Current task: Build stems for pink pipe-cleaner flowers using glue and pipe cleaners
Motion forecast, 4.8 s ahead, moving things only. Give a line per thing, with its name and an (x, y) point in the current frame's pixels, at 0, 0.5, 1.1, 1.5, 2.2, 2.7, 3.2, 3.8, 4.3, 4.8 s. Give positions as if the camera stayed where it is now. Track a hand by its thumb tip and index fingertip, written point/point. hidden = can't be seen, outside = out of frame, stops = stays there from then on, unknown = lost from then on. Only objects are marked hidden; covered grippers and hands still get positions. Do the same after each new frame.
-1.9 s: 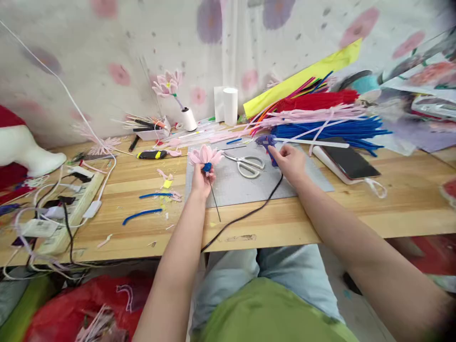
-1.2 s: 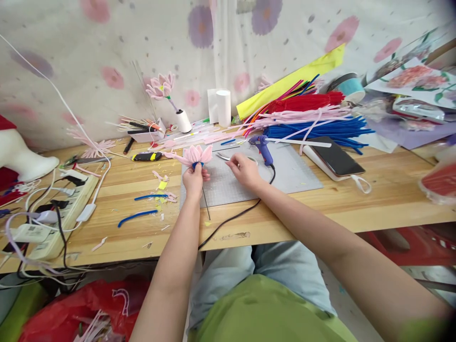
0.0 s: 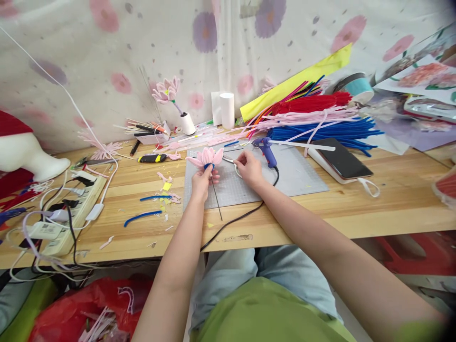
right hand: (235, 162)/(237, 161) (241, 157)/(238, 158) (217, 161)/(220, 160) (211, 159)/(213, 161) (209, 157)/(212, 159) (209, 156)/(211, 158) unknown

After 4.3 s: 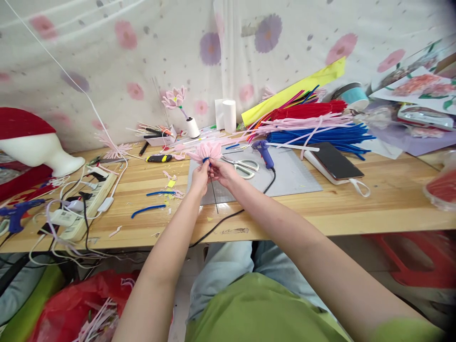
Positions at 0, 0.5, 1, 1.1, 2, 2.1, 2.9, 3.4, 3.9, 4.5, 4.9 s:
pink pipe-cleaner flower with wire stem: (206, 156) (207, 157) (207, 155) (207, 155) (206, 156) (206, 156) (202, 158) (204, 165) (198, 160) (199, 158) (202, 159)
left hand: (210, 160)/(211, 167) (211, 160)/(212, 169) (211, 160)/(212, 168) (211, 160)/(212, 168) (211, 161)/(211, 168) (211, 161)/(212, 169) (197, 166)/(199, 163) (199, 173)/(194, 166) (196, 166)/(200, 168) (200, 165)/(204, 166) (204, 166)/(207, 168)
right hand: (208, 160)/(210, 164) (210, 160)/(212, 165) (209, 158)/(212, 164) (209, 158)/(212, 164) (208, 158)/(211, 165) (209, 159)/(211, 164) (236, 162)/(236, 168) (242, 162)/(240, 165) (240, 162)/(241, 167) (243, 169)/(239, 165) (241, 170)/(244, 166)

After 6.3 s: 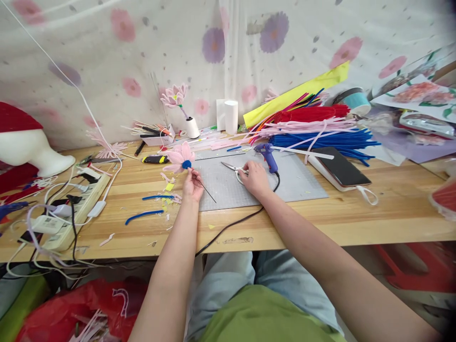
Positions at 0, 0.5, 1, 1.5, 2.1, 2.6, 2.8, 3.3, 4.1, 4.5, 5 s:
pink pipe-cleaner flower with wire stem: (185, 161) (187, 162) (200, 159) (200, 155) (204, 156) (204, 157) (202, 156) (200, 153) (197, 156) (196, 155) (178, 149)
long blue pipe cleaner: hidden hidden hidden hidden (280, 133) (296, 59) (263, 81) (227, 179) (226, 186) (226, 185) (207, 145)
left hand: (189, 169)/(192, 169) (193, 169)/(194, 171) (204, 165)/(206, 166) (206, 162)/(207, 164) (210, 163)/(211, 166) (210, 164)/(211, 165) (208, 164)/(210, 164) (208, 163)/(209, 160) (204, 164)/(206, 161) (200, 161)/(203, 161) (185, 154)/(188, 155)
right hand: (241, 171)/(243, 171) (248, 168)/(252, 176) (284, 153)/(284, 157) (296, 141)/(295, 139) (281, 137)/(278, 136) (301, 52)/(292, 45) (269, 50)/(266, 50) (208, 157)/(212, 157) (210, 174)/(211, 178) (209, 174)/(210, 177) (218, 148)/(217, 150)

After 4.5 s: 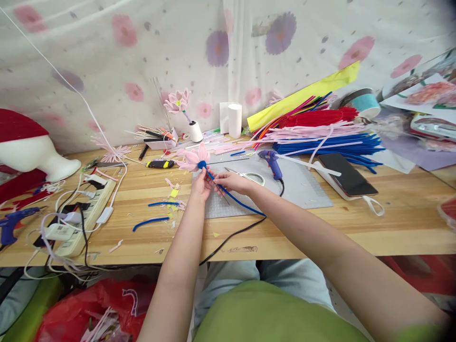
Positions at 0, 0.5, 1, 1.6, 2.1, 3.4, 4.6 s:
pink pipe-cleaner flower with wire stem: (200, 161) (183, 156) (197, 150) (193, 154) (189, 154) (198, 152) (177, 153)
long blue pipe cleaner: (231, 195) (213, 157) (319, 124) stops
orange pipe cleaner: hidden hidden hidden hidden hidden (253, 140) (214, 158)
left hand: (205, 168)/(208, 167) (190, 161)/(192, 162) (203, 157)/(204, 159) (200, 159)/(201, 160) (195, 158)/(196, 159) (203, 157)/(204, 160) (187, 158)/(187, 156)
right hand: (214, 182)/(215, 186) (223, 158)/(222, 160) (279, 131)/(277, 133) (279, 129)/(278, 131) (275, 138)/(272, 140) (254, 134)/(255, 137) (184, 155)/(185, 157)

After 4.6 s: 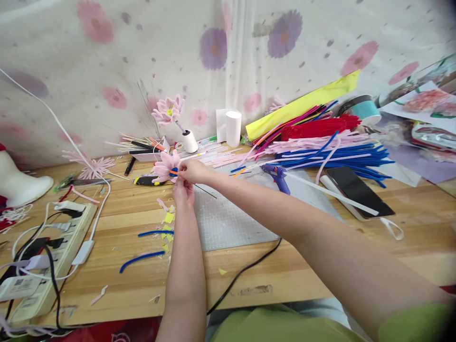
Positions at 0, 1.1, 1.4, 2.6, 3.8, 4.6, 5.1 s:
pink pipe-cleaner flower with wire stem: (170, 170) (148, 183) (151, 177) (193, 168) (181, 170) (181, 167) (155, 168)
orange pipe cleaner: (214, 174) (190, 188) (199, 203) (214, 230) (213, 224) (221, 223) (208, 194)
orange pipe cleaner: hidden hidden hidden hidden (220, 207) (225, 220) (210, 194)
left hand: (182, 174)/(182, 172) (157, 181)/(160, 181) (158, 182)/(160, 180) (200, 175)/(202, 174) (190, 174)/(193, 175) (189, 169)/(192, 174) (165, 168)/(170, 174)
right hand: (178, 174)/(180, 175) (202, 193)/(205, 195) (232, 176)/(230, 176) (244, 146)/(241, 145) (186, 168)/(189, 169) (198, 178)/(201, 185) (216, 197)/(218, 206)

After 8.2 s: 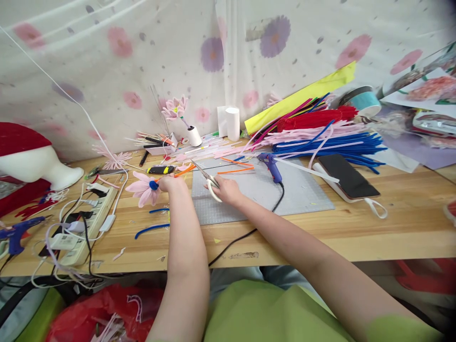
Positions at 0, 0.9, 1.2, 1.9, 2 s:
pink pipe-cleaner flower with wire stem: (150, 187) (207, 167) (209, 167) stops
white-handled scissors: (211, 183) (246, 184) (246, 184) hidden hidden
orange pipe cleaner: (184, 172) (220, 196) stops
orange pipe cleaner: (185, 170) (219, 194) (220, 193) (224, 194) (224, 193)
left hand: (162, 173)/(161, 178) (212, 174)/(215, 175) (215, 173)/(217, 175) (218, 173)/(221, 175) (218, 173)/(221, 174)
right hand: (207, 186)/(214, 184) (219, 185)/(222, 181) (217, 186)/(222, 180) (221, 187)/(224, 180) (221, 186)/(224, 181)

